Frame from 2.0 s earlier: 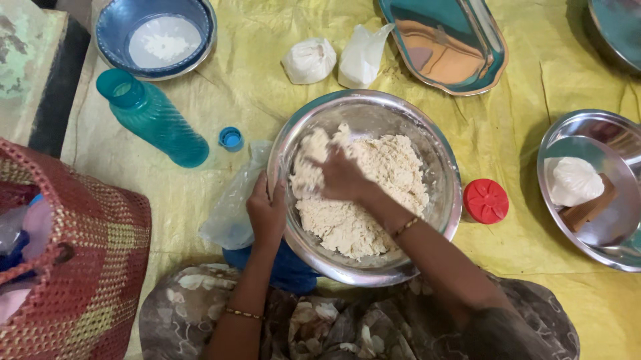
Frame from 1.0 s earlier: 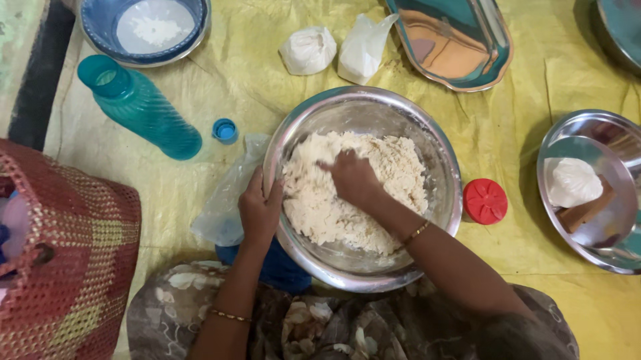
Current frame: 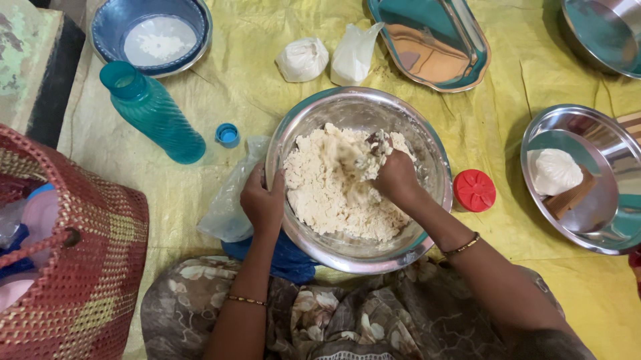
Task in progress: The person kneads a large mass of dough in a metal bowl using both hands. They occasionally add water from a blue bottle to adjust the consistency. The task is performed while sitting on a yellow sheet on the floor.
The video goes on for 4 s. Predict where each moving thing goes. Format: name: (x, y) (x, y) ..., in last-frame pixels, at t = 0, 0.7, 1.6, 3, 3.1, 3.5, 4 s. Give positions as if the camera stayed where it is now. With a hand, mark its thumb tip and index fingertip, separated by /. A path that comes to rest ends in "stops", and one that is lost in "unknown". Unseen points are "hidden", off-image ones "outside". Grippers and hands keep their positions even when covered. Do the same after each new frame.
crumbly pale dough: (348, 184) (350, 183) (349, 185) (351, 195) (351, 196) (353, 198) (345, 188)
left hand: (280, 172)/(264, 163) (284, 173)/(266, 160) (279, 174)/(267, 166) (282, 178)/(269, 169) (282, 179)/(268, 168) (287, 186)/(266, 168) (285, 186)/(265, 169)
right hand: (367, 177)/(376, 162) (383, 161)/(388, 149) (358, 236)/(343, 204) (347, 247)/(334, 199) (346, 243)/(333, 195) (347, 196)/(325, 156) (360, 163)/(355, 126)

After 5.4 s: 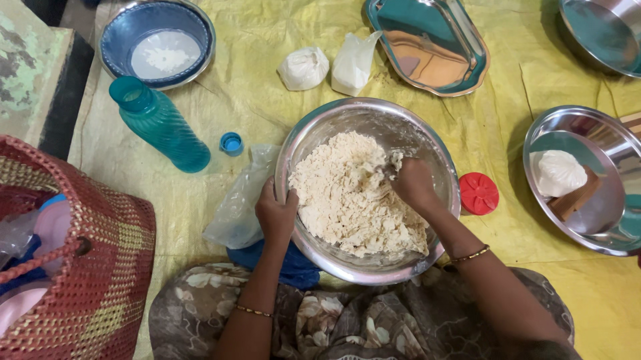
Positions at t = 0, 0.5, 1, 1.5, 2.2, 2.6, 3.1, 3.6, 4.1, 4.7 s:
crumbly pale dough: (353, 196) (351, 198) (364, 194) (362, 198) (364, 191) (364, 195) (362, 195) (365, 196) (364, 190) (360, 192)
right hand: (391, 176)/(403, 180) (343, 146)/(351, 145) (313, 235)/(311, 206) (393, 190)/(397, 164) (306, 189)/(314, 165) (352, 258)/(341, 236) (387, 214)/(389, 183) (346, 168)/(352, 137) (344, 248)/(323, 224) (389, 191)/(368, 167)

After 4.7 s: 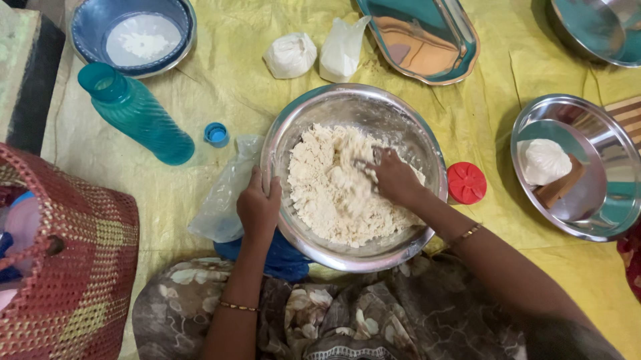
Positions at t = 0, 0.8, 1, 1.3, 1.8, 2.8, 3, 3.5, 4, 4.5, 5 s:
right hand: (376, 183)/(356, 159) (304, 191)/(315, 173) (320, 220)/(313, 201) (360, 211)/(338, 198) (351, 202)/(358, 170) (295, 172)/(309, 159) (298, 221)/(293, 188) (369, 221)/(364, 188) (313, 166)/(309, 130) (322, 243)/(312, 224) (363, 232)/(344, 215)

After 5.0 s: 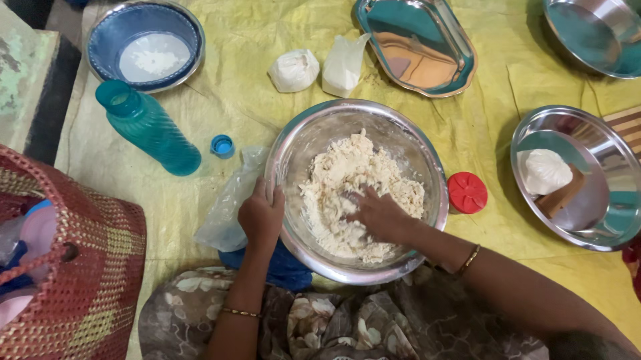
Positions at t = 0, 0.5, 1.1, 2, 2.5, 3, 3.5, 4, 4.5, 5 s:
crumbly pale dough: (359, 197) (357, 195) (355, 195) (352, 194) (360, 191) (356, 188) (355, 193) (350, 190) (349, 187) (343, 191)
right hand: (365, 239)/(346, 222) (354, 165)/(352, 152) (369, 168)/(373, 157) (369, 162)/(366, 146) (331, 222)/(323, 213) (374, 234)/(347, 238) (380, 180)/(372, 164) (389, 243)/(400, 205) (366, 206)/(351, 183) (369, 193)/(355, 178)

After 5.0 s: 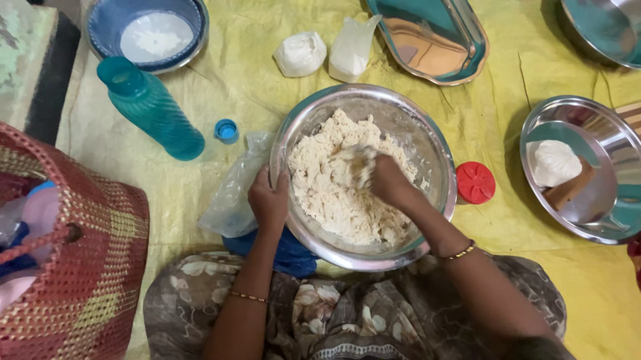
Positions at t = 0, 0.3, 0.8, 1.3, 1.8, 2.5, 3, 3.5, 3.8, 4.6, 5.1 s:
large steel mixing bowl: (364, 177) (362, 176) (359, 176) (363, 175) (363, 177) (362, 173) (361, 182) (362, 182) (363, 180) (353, 177) (349, 175)
left hand: (284, 172)/(268, 165) (285, 172)/(272, 165) (282, 175)/(272, 169) (287, 175)/(273, 167) (286, 172)/(275, 169) (282, 178)/(267, 171) (280, 168)/(263, 157) (283, 168)/(265, 157) (283, 167)/(268, 156) (285, 163)/(280, 153) (284, 161)/(281, 152)
right hand: (375, 181)/(361, 166) (394, 194)/(405, 181) (344, 237)/(370, 206) (368, 185)/(373, 165) (381, 191)/(391, 181) (337, 194)/(341, 174) (350, 230)/(332, 229) (402, 209)/(385, 203) (400, 194)/(387, 181) (371, 192)/(380, 172) (373, 193)/(375, 164)

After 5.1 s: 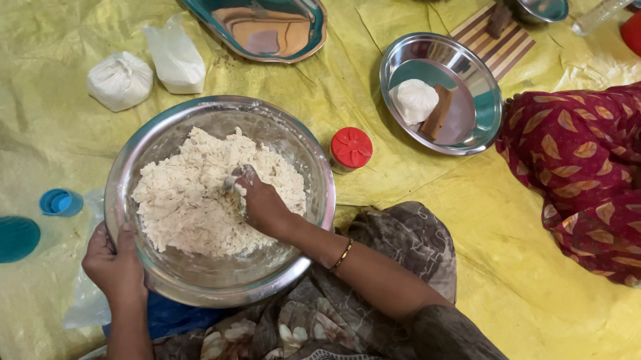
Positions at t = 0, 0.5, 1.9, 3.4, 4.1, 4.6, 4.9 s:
large steel mixing bowl: (219, 200) (226, 201) (233, 196) (224, 201) stops
crumbly pale dough: (215, 193) (216, 196) (226, 191) (231, 197) (226, 205) (217, 207) (226, 202)
left hand: (127, 226)/(120, 216) (129, 228)/(119, 219) (128, 227)/(119, 220) (203, 184)/(198, 188) (201, 184)/(168, 166) (286, 211)/(250, 175) (197, 164)/(181, 139)
right hand: (251, 208)/(238, 179) (233, 194)/(249, 190) (160, 213)/(180, 185) (235, 229)/(225, 221) (241, 166)/(235, 176) (276, 158)/(250, 167) (265, 164)/(224, 188)

